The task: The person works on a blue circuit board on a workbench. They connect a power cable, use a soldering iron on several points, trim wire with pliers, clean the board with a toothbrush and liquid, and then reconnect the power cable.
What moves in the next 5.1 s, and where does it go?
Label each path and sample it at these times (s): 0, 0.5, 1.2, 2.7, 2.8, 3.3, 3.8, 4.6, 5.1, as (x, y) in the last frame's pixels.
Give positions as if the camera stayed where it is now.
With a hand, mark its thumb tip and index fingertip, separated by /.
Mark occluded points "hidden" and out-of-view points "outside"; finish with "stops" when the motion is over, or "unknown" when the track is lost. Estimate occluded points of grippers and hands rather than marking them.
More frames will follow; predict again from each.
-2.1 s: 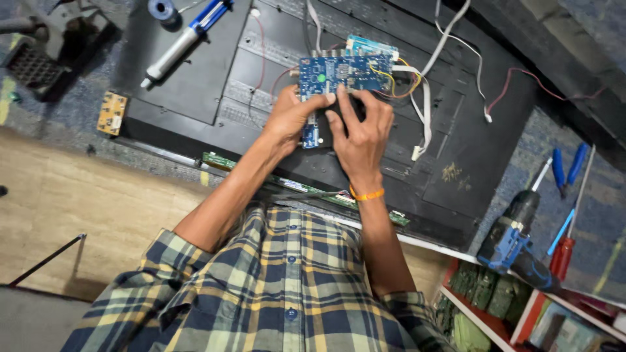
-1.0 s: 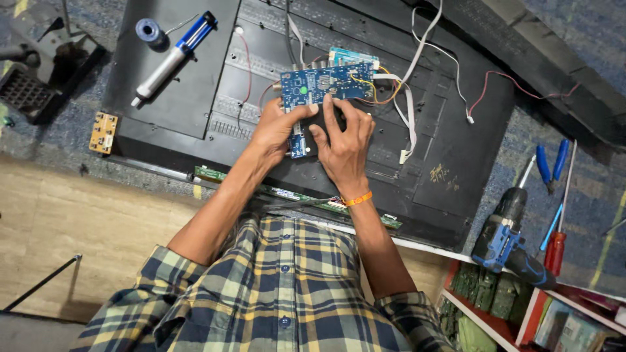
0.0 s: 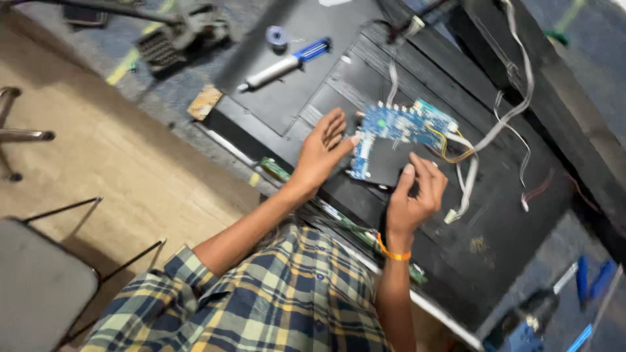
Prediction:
gray soldering iron: (161, 17) (101, 2) (281, 115) (430, 170) (430, 168) (428, 159) (425, 158) (428, 155) (432, 151)
blue solder wire spool: (277, 38) (277, 38) (277, 38) (358, 136) (359, 136) (363, 139) stops
left hand: (353, 140)/(340, 112) (257, 155)/(262, 152) (88, 25)/(94, 31) (386, 130)/(383, 121) stops
right hand: (408, 165)/(411, 154) (177, 42)/(173, 19) (317, 125)/(316, 119) (405, 179)/(420, 172) (405, 179)/(418, 172) (407, 172)/(417, 166) (403, 172)/(416, 166) (406, 171)/(419, 162) (409, 172)/(420, 158)

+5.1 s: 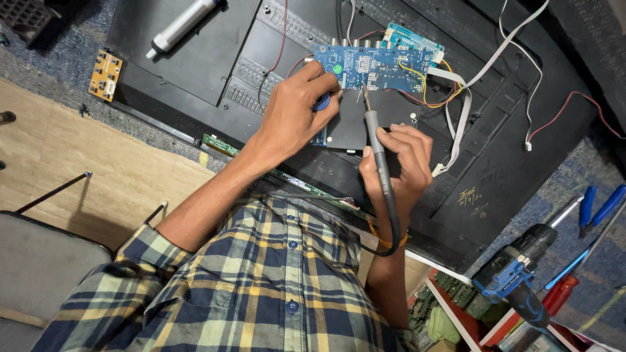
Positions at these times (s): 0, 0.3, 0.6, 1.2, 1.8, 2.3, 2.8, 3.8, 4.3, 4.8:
gray soldering iron: (378, 147) (380, 146) (380, 144) (375, 145) (401, 137) (400, 123) (412, 116) (415, 101) stops
blue solder wire spool: (322, 102) (323, 102) (320, 100) (313, 96) (300, 118) (316, 132) (264, 67) (306, 52) stops
left hand: (337, 98)/(334, 90) (338, 97)/(335, 88) (338, 98)/(334, 88) (332, 91)/(327, 82) (332, 123)/(324, 120) (338, 153)/(338, 132) (305, 72)/(301, 64) (329, 72)/(322, 65) stops
right hand: (368, 151)/(378, 134) (372, 145)/(384, 132) (375, 142)/(384, 134) (369, 142)/(378, 135) (393, 146)/(413, 126) (375, 129)/(392, 130) (400, 125)/(408, 111) (408, 96)/(416, 90) (409, 95)/(418, 91) (408, 92)/(413, 88)

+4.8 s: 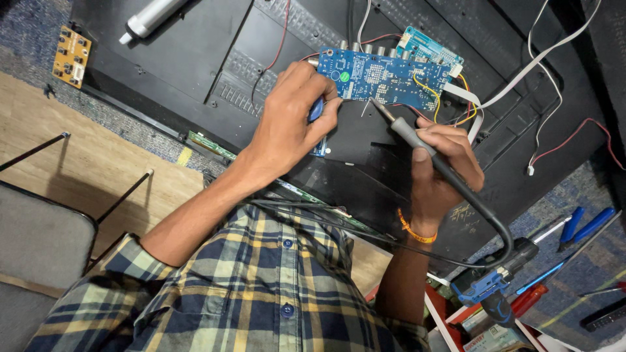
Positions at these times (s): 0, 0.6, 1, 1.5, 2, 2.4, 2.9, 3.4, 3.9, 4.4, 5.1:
gray soldering iron: (422, 148) (420, 147) (432, 147) (418, 149) (416, 148) (408, 152) (410, 151) (427, 158) (321, 102) outside outside
blue solder wire spool: (316, 110) (318, 108) (316, 108) (319, 106) (320, 105) (320, 108) (302, 104) (273, 106) (151, 140) outside outside
left hand: (337, 106)/(328, 98) (340, 106)/(331, 97) (337, 106)/(328, 97) (341, 102)/(332, 96) (339, 101)/(332, 95) (340, 104)/(333, 97) (323, 97)/(315, 90) (297, 94)/(288, 91) (164, 134)/(164, 118) outside outside
right hand: (417, 142)/(423, 133) (413, 141)/(422, 132) (429, 147)/(438, 134) (413, 147)/(421, 137) (407, 144)/(418, 136) (400, 152)/(410, 141) (402, 150)/(414, 141) (420, 164)/(436, 152) (221, 161)/(237, 144) outside outside

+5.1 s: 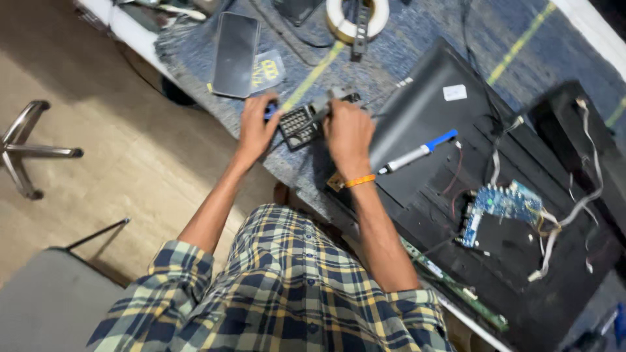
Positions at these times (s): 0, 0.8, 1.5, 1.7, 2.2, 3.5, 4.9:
gray soldering iron: (333, 106) (297, 99) (297, 99) (297, 99) (297, 99) (297, 99) hidden
blue-handled cutting pliers: (619, 321) (619, 321) (614, 327) (625, 326) (495, 307) (512, 270) (506, 232)
left hand: (285, 107)/(279, 90) (319, 134)/(320, 124) (481, 251)/(482, 245) (508, 256)/(507, 249) (550, 314)/(552, 290) (512, 231)/(527, 209) (520, 215)/(526, 211)
right hand: (325, 117)/(332, 103) (487, 253)/(497, 249) outside outside (560, 320)/(560, 315) (583, 278)/(556, 251) (543, 245)/(556, 231)

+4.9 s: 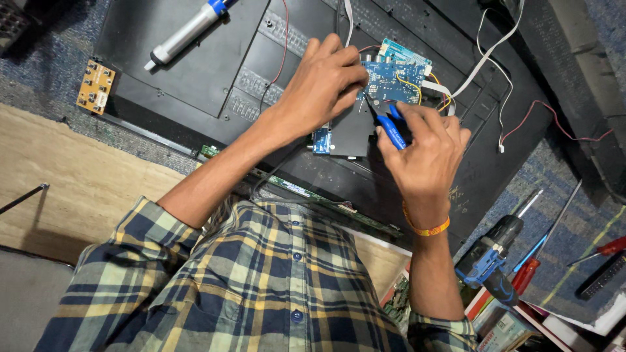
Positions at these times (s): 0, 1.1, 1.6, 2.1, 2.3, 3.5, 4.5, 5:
blue-handled cutting pliers: (387, 119) (385, 119) (411, 144) (409, 145) (419, 147) (405, 105) (404, 91) (401, 93)
thin wire clipping: hidden hidden (315, 107) (205, 75) stops
left hand: (358, 91)/(362, 81) (363, 90)/(364, 79) (306, 102)/(307, 102) (196, 90)/(185, 73) (273, 110)/(267, 93) (356, 111)/(359, 95) stops
right hand: (378, 131)/(397, 105) (379, 128)/(396, 105) (398, 144)/(419, 128) (393, 143)/(412, 128) (403, 144)/(425, 128) (412, 117)/(401, 83) (414, 87)/(393, 69) (417, 88)/(397, 78)

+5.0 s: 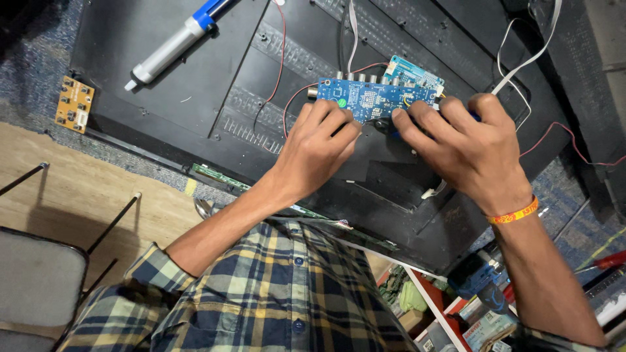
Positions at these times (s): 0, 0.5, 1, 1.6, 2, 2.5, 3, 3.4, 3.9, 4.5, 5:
blue-handled cutting pliers: (403, 127) (461, 133) (462, 207) (455, 212) (455, 212) (455, 212) (455, 212) (455, 212) (455, 212) hidden hidden
thin wire clipping: (186, 99) (186, 99) (186, 99) (127, 135) (91, 156) (49, 182) (44, 178) (92, 160) hidden hidden hidden
thin wire clipping: hidden (301, 126) (241, 162) (158, 189) (88, 186) (10, 196) outside hidden hidden hidden hidden
left hand: (352, 140)/(356, 128) (295, 130)/(290, 127) (231, 159)/(233, 167) (153, 192)/(156, 191) (81, 189)/(85, 191) outside/(14, 196) outside outside outside outside outside
right hand: (420, 125)/(399, 113) (442, 144)/(480, 121) (449, 201)/(477, 203) (175, 135)/(180, 110) (161, 127)/(165, 123) (35, 193)/(38, 188) (21, 183)/(28, 181) (65, 152)/(73, 156) (85, 115)/(93, 112) outside outside

